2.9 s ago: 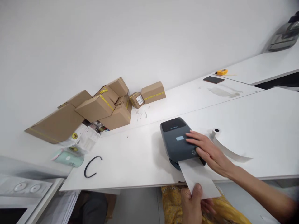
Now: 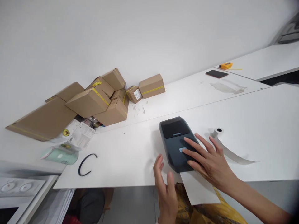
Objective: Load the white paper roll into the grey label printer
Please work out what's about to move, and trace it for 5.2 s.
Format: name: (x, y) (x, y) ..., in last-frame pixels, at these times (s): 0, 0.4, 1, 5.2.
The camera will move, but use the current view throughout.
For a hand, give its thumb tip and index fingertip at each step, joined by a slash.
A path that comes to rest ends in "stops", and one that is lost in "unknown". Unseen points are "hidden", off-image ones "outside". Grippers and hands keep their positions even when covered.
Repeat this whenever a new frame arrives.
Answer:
grey label printer: (179, 144) (182, 145) (180, 139) (179, 142)
left hand: (166, 171)/(161, 158) (169, 162)/(163, 151) (154, 144)/(154, 135) (169, 134)/(168, 129)
right hand: (188, 159)/(183, 151) (209, 157)/(204, 140) (199, 138)/(193, 119) unknown

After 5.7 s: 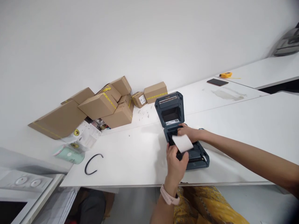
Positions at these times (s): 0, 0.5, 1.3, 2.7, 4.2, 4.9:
grey label printer: (181, 137) (181, 137) (184, 138) (186, 145) (184, 142) (184, 139)
left hand: (184, 154)/(186, 147) (193, 173)/(201, 173) (193, 175)/(201, 175) (175, 163)/(171, 160) (187, 166)/(170, 152) (163, 134)/(159, 130)
right hand: (181, 143)/(181, 143) (180, 144)/(182, 145) (198, 128)/(187, 122) (214, 154)/(200, 143) (192, 159)/(186, 148) (186, 111)/(180, 99)

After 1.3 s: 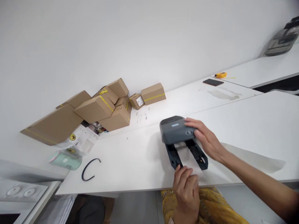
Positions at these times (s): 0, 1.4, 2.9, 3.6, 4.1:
grey label printer: (181, 141) (184, 147) (181, 144) (182, 142) (179, 139)
left hand: (192, 179)/(200, 178) (173, 166)/(170, 163) (185, 170)/(168, 155) (160, 137)/(157, 132) (170, 134)/(163, 129)
right hand: (195, 131)/(184, 124) (212, 156)/(198, 144) (191, 162)/(184, 151) (182, 113)/(176, 101) (170, 93)/(171, 85)

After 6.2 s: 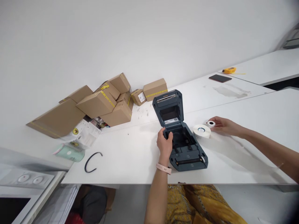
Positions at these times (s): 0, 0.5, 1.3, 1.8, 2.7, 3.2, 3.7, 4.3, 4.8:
grey label printer: (179, 137) (180, 137) (180, 136) (180, 136) (176, 134) (179, 135) (179, 134) (182, 143) (183, 146)
large white paper roll: (201, 133) (201, 133) (202, 133) (193, 135) (177, 138) (177, 137) (178, 138) hidden hidden
small white paper roll: (210, 125) (190, 122) stops
left hand: (170, 132)/(165, 128) (170, 133)/(166, 128) (169, 133)/(165, 127) (167, 133)/(164, 127) (166, 133)/(165, 128) (167, 132)/(169, 129) (180, 174)/(191, 179) (194, 184)/(200, 190) (170, 171)/(166, 163)
right hand: (209, 129)/(208, 124) (192, 124)/(189, 120) (206, 140)/(197, 130) unknown

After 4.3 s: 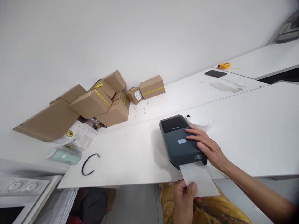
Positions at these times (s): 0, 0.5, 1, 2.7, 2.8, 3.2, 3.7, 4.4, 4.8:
left hand: (195, 182)/(200, 187) (170, 170)/(165, 162) (174, 154)/(166, 145) (202, 187)/(204, 195) (203, 187)/(205, 197) (205, 188)/(207, 200) (202, 187)/(206, 199) (198, 187)/(206, 198) (197, 184)/(206, 198)
right hand: (197, 141)/(187, 138) (198, 146)/(197, 134) (198, 149)/(196, 135) unknown

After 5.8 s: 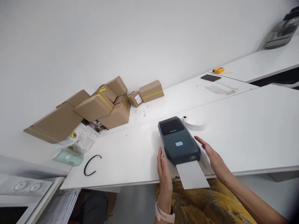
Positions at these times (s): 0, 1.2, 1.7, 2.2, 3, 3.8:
grey label printer: (178, 141) (174, 130) (175, 131) stops
large white paper roll: hidden (174, 135) (175, 135) (172, 136) hidden (197, 132)
left hand: (162, 157)/(160, 149) (163, 132)/(160, 128) (163, 131)/(160, 127) (162, 132)/(160, 125) (162, 131)/(164, 129) (163, 131)/(162, 126)
right hand: (205, 146)/(196, 137) (170, 91)/(168, 97) (172, 128)/(169, 123) (175, 141)/(169, 134) unknown

